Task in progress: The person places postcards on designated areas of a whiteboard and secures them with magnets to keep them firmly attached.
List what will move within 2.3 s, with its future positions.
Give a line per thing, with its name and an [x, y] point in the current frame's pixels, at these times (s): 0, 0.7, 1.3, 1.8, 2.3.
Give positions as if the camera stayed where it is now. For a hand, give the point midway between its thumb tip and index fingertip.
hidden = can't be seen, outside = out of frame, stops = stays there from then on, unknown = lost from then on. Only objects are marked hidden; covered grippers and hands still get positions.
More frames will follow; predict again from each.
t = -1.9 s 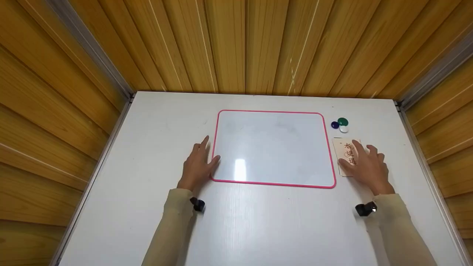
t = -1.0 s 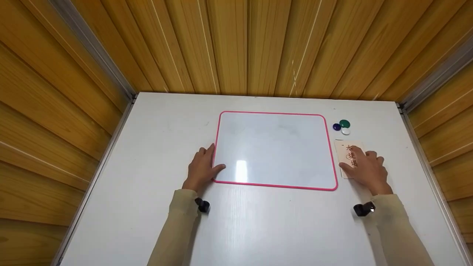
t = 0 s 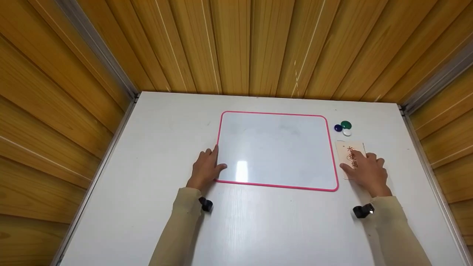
right hand: [351, 161] [353, 161] [368, 156] [371, 151] [368, 149]

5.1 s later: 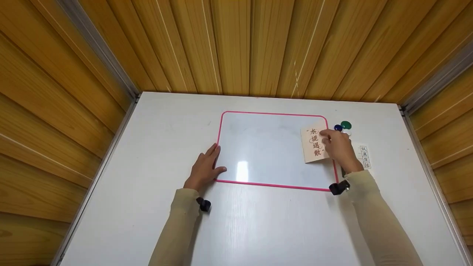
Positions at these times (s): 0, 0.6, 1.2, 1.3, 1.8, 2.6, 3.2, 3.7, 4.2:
right hand: [326, 138] [325, 142] [320, 146] stops

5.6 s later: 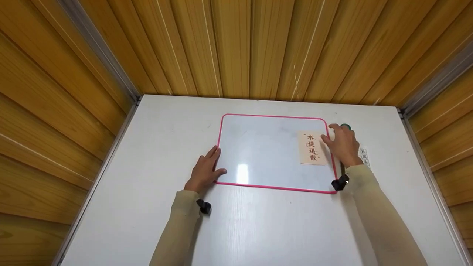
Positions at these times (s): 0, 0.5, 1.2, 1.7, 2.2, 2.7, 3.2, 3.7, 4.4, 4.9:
right hand: [330, 133] [335, 133] [346, 134] [350, 136] [351, 137] [351, 138] [351, 138] [352, 136] [351, 134] [348, 133]

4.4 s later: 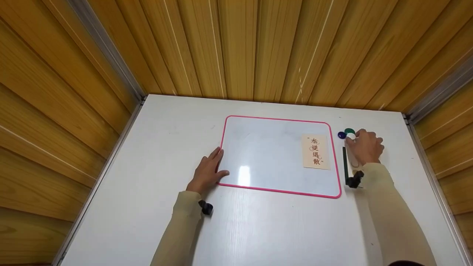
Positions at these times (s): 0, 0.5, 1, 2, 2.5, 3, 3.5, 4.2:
white round magnet: [351, 136] [348, 135] [343, 132] [329, 128] [321, 127] [318, 129] [314, 131] [313, 133]
right hand: [355, 139] [352, 138] [347, 136] [334, 132] [324, 131] [321, 132] [318, 134] [316, 135]

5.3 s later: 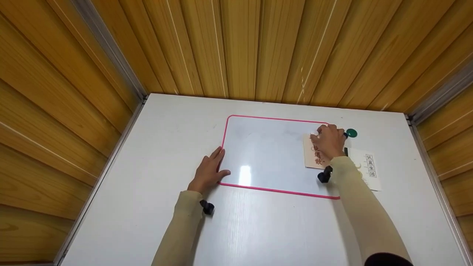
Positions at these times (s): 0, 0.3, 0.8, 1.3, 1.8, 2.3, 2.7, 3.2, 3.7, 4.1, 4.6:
right hand: [318, 137] [319, 136] [330, 136] [342, 141] [357, 152] [371, 166] [372, 169] [370, 169] [367, 171] stops

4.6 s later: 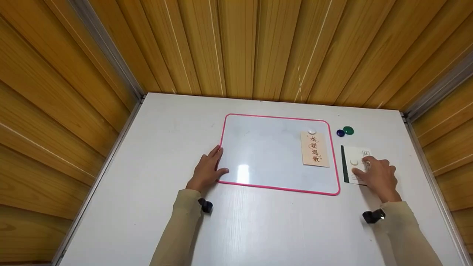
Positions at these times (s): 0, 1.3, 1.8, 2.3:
white postcard with moon drawings: [360, 165] [361, 162] [361, 155] [358, 151]
right hand: [363, 168] [374, 159] [374, 152] [369, 149]

